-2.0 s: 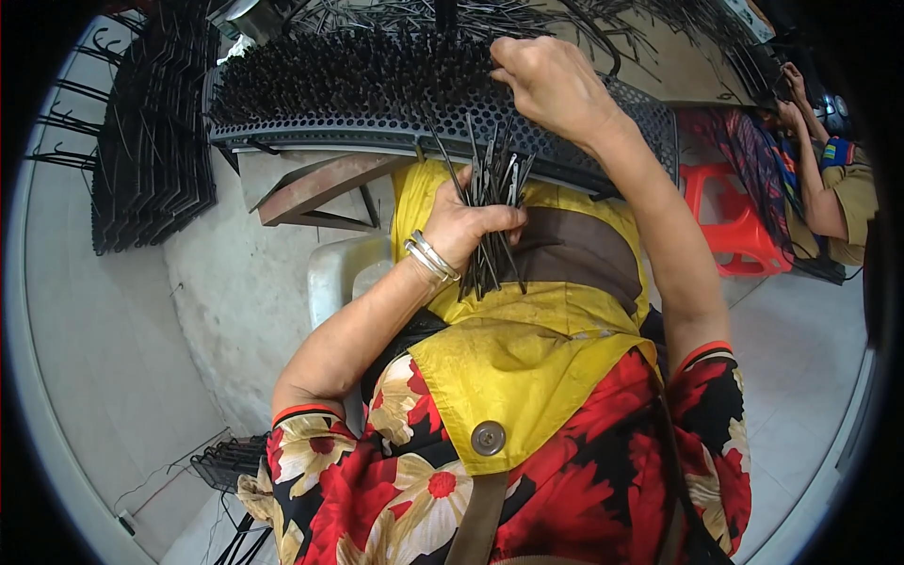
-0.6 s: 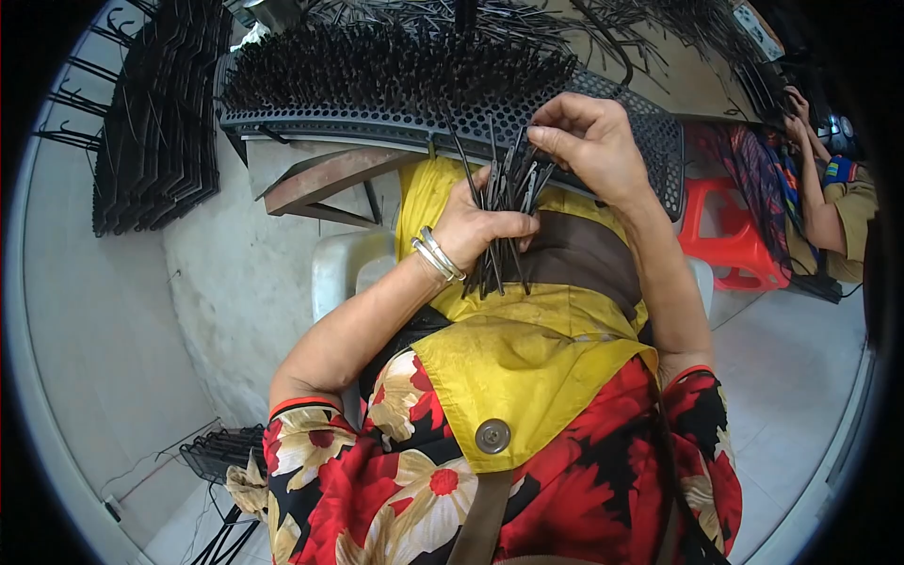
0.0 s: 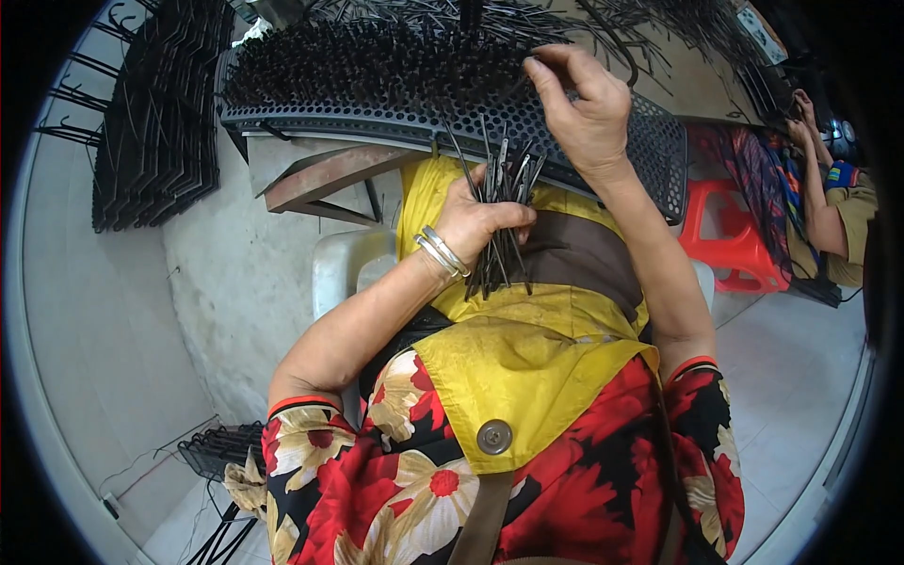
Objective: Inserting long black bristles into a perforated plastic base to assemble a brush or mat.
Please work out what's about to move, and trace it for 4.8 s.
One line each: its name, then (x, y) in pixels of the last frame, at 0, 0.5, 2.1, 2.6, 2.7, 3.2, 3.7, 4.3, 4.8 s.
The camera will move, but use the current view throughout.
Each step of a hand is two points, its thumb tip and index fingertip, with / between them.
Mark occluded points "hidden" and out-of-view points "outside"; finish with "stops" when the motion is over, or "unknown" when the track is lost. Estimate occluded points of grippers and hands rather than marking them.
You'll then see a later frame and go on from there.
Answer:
black bristle: hidden hidden (471, 151) (473, 154) (476, 157) (518, 91) hidden hidden hidden
black bristle: hidden hidden hidden hidden hidden hidden hidden (526, 159) (521, 97)
left hand: (531, 217)/(520, 187) (537, 215)/(524, 186) (540, 220)/(530, 187) stops
right hand: (534, 64)/(541, 56) (517, 63)/(522, 57) (546, 67)/(556, 60) (515, 95)/(514, 84) (504, 99)/(502, 80) (537, 54)/(549, 35) (506, 87)/(506, 71) (528, 127)/(527, 126) (552, 70)/(557, 67)

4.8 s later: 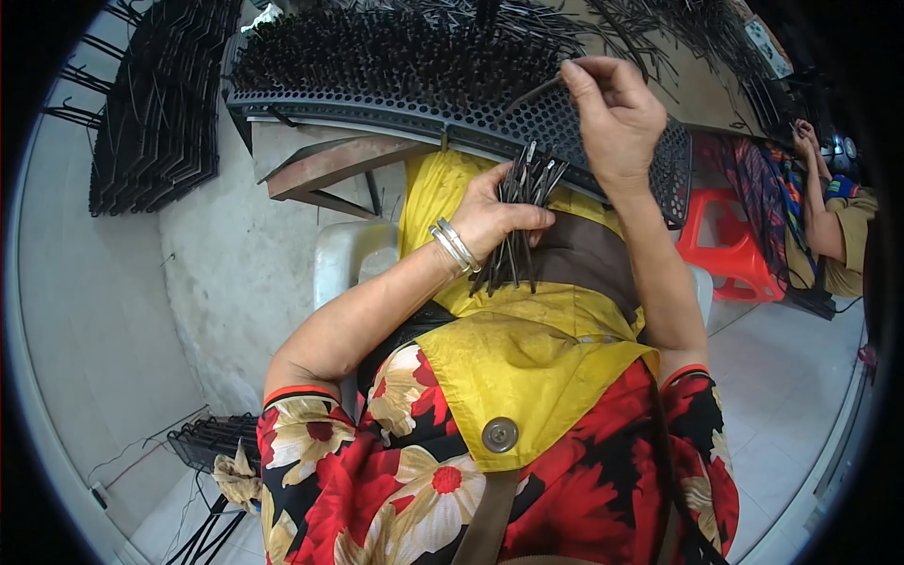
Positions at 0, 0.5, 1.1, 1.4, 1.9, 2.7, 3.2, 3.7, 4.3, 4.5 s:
black bristle: hidden hidden (541, 170) (552, 163) (536, 93) hidden hidden hidden hidden hidden
black bristle: hidden hidden hidden hidden hidden hidden hidden hidden (537, 176) (554, 161)
left hand: (549, 220)/(541, 190) (549, 215)/(541, 187) (541, 208)/(531, 181) stops
right hand: (566, 69)/(571, 66) (505, 88)/(505, 80) (546, 138)/(548, 135) (570, 126)/(571, 132) (569, 73)/(578, 74) (530, 125)/(532, 120) (592, 81)/(587, 83) (496, 86)/(502, 80) (547, 153)/(547, 151) (582, 130)/(580, 128)

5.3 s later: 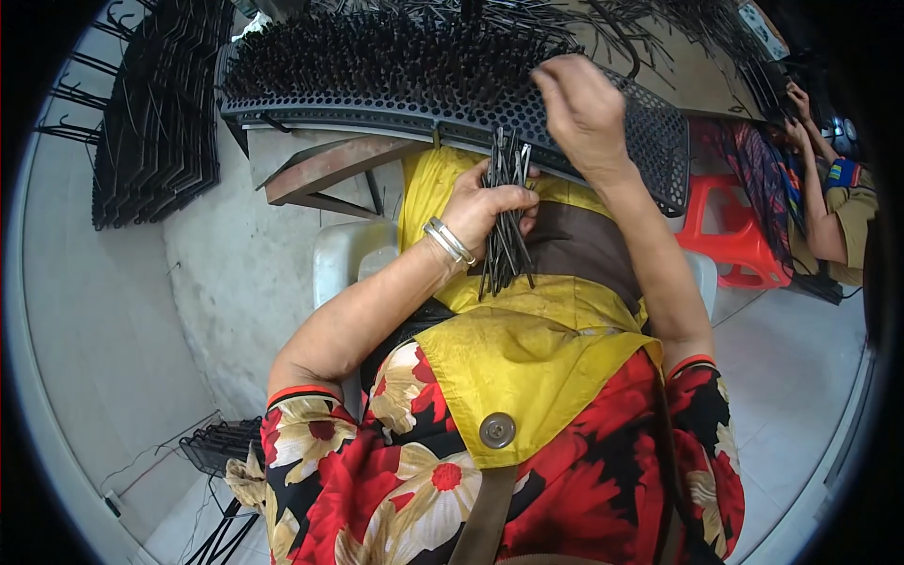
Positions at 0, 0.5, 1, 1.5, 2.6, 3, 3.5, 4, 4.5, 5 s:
black bristle: hidden hidden (541, 166) (554, 79) hidden hidden hidden hidden hidden hidden
black bristle: hidden hidden hidden hidden (545, 140) (529, 88) hidden hidden hidden hidden
black bristle: hidden hidden hidden hidden hidden hidden hidden (532, 165) (507, 92) hidden
right hand: (542, 73)/(546, 66) (535, 118)/(537, 98) (550, 145)/(550, 130) (573, 70)/(586, 52) (575, 110)/(574, 105) (565, 74)/(571, 69) (523, 109)/(523, 96) (542, 132)/(543, 122) (539, 71)/(551, 60) (519, 99)/(520, 82)

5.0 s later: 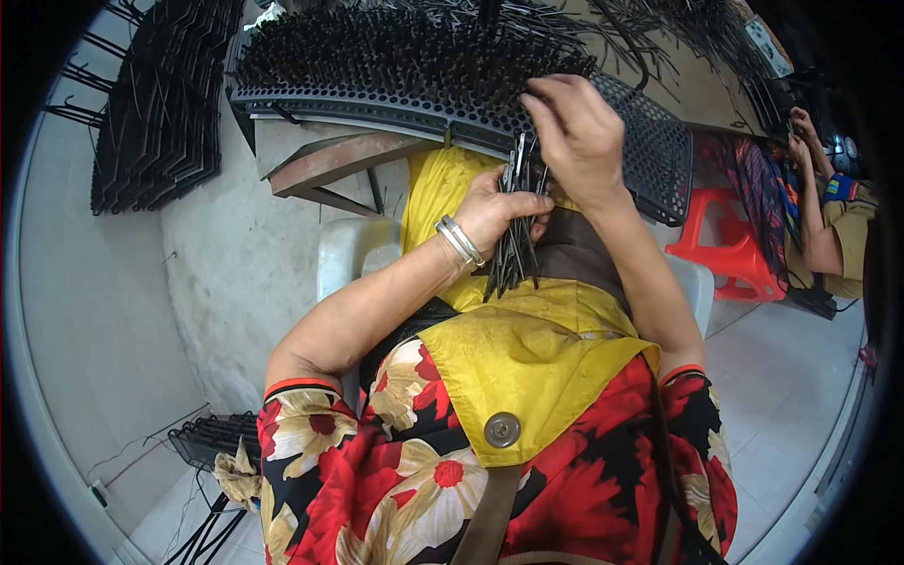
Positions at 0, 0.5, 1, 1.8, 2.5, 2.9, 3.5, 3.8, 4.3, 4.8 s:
bundle of black bristles: (517, 213) (518, 214) (518, 214) (516, 214) (521, 216) (491, 180) (515, 185) (521, 185) (491, 179) (489, 166)
black bristle: hidden (568, 113) (530, 103) hidden hidden hidden hidden hidden hidden hidden
left hand: (550, 203)/(543, 190) (551, 206)/(547, 190) (552, 206)/(548, 190) (552, 206)/(547, 190) (553, 207)/(548, 190) (521, 159)/(514, 144) (544, 200)/(551, 143) (552, 222)/(566, 166) (531, 174)/(524, 157) (543, 180)/(521, 140)
right hand: (534, 103)/(537, 87) (589, 85)/(597, 80) (551, 74)/(566, 73) (532, 99)/(532, 90) (522, 113)/(522, 100) (514, 215)/(518, 177) (507, 245)/(508, 238) (515, 247)/(518, 239) (518, 234)/(488, 218) (542, 183)/(495, 182)

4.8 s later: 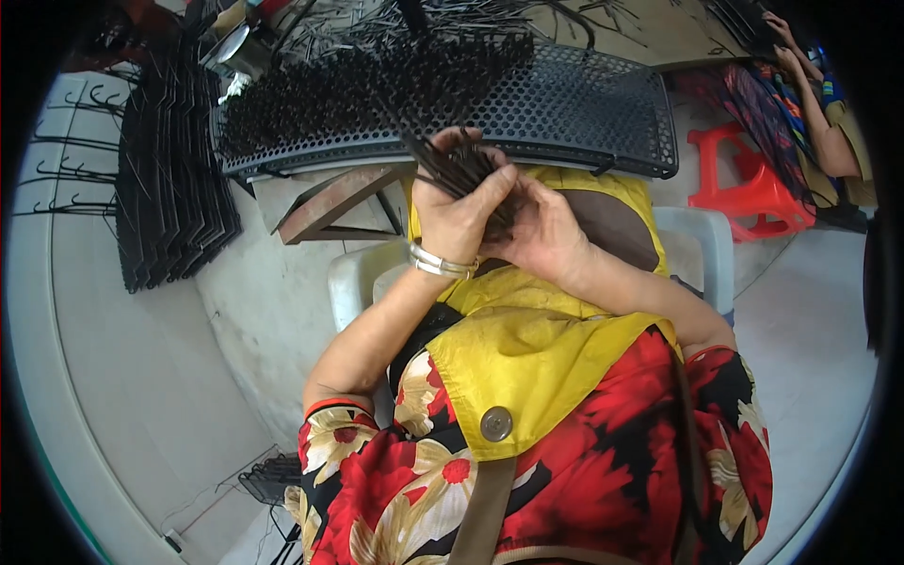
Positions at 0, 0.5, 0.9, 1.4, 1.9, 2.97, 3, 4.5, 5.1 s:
bundle of black bristles: (460, 172) (496, 182) (504, 191) (512, 205) (498, 199) (481, 187) (483, 188) (481, 192) (488, 223)
black bristle: hidden hidden hidden (545, 204) (551, 61) hidden hidden hidden hidden
black bristle: hidden hidden hidden hidden hidden hidden hidden (531, 178) (575, 74)
left hand: (510, 173)/(479, 140) (536, 193)/(538, 188) (537, 200)/(538, 200) (546, 211)/(548, 207) (533, 208)/(529, 210) (519, 188)/(514, 189) (521, 189)/(517, 190) (517, 195)/(514, 192) (520, 226)/(515, 220)
right hand: (520, 173)/(476, 185) (526, 190)/(491, 187) (547, 189)/(544, 171) (555, 185)/(559, 181) (579, 42)/(581, 39) (554, 86)/(556, 71) (561, 63)/(563, 49) (543, 163)/(545, 152) (606, 65)/(602, 59)

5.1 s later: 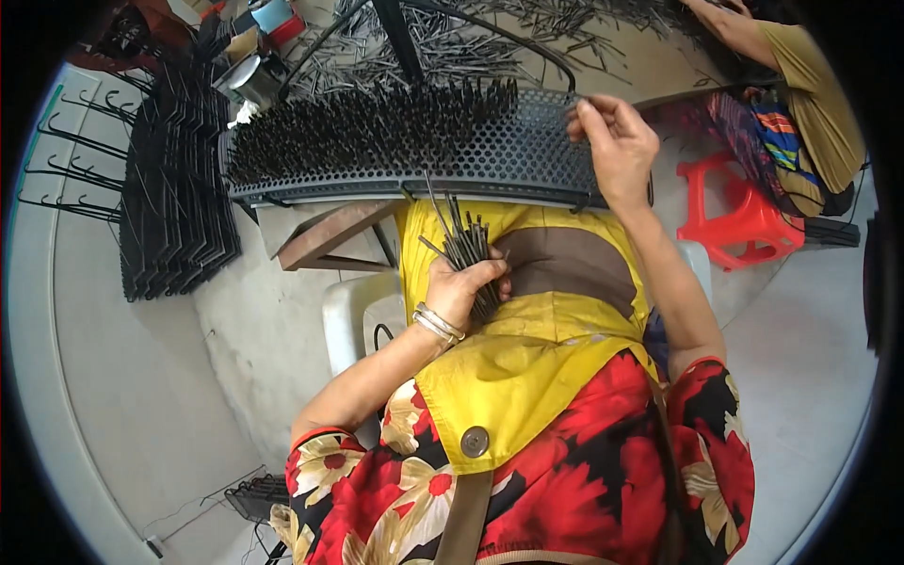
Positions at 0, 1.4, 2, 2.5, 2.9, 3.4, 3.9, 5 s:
bundle of black bristles: (472, 258) (487, 246) (512, 260) (535, 302) (534, 303) (527, 298) (503, 288) (397, 268)
black bristle: hidden (482, 204) (483, 218) (438, 209) hidden hidden hidden (439, 284)
left hand: (501, 261)/(497, 255) (515, 269)/(510, 261) (519, 284)/(517, 266) (520, 315)/(535, 293) (518, 321)/(532, 295) (516, 315)/(529, 296) (518, 313)/(526, 288) (432, 276)/(428, 265)
right hand: (582, 107)/(579, 102) (501, 119)/(508, 112) (490, 214)/(491, 202) (471, 235)/(463, 207) (443, 229)/(432, 210) (432, 224)/(434, 219) (433, 229)/(435, 228) (470, 282)/(470, 278)

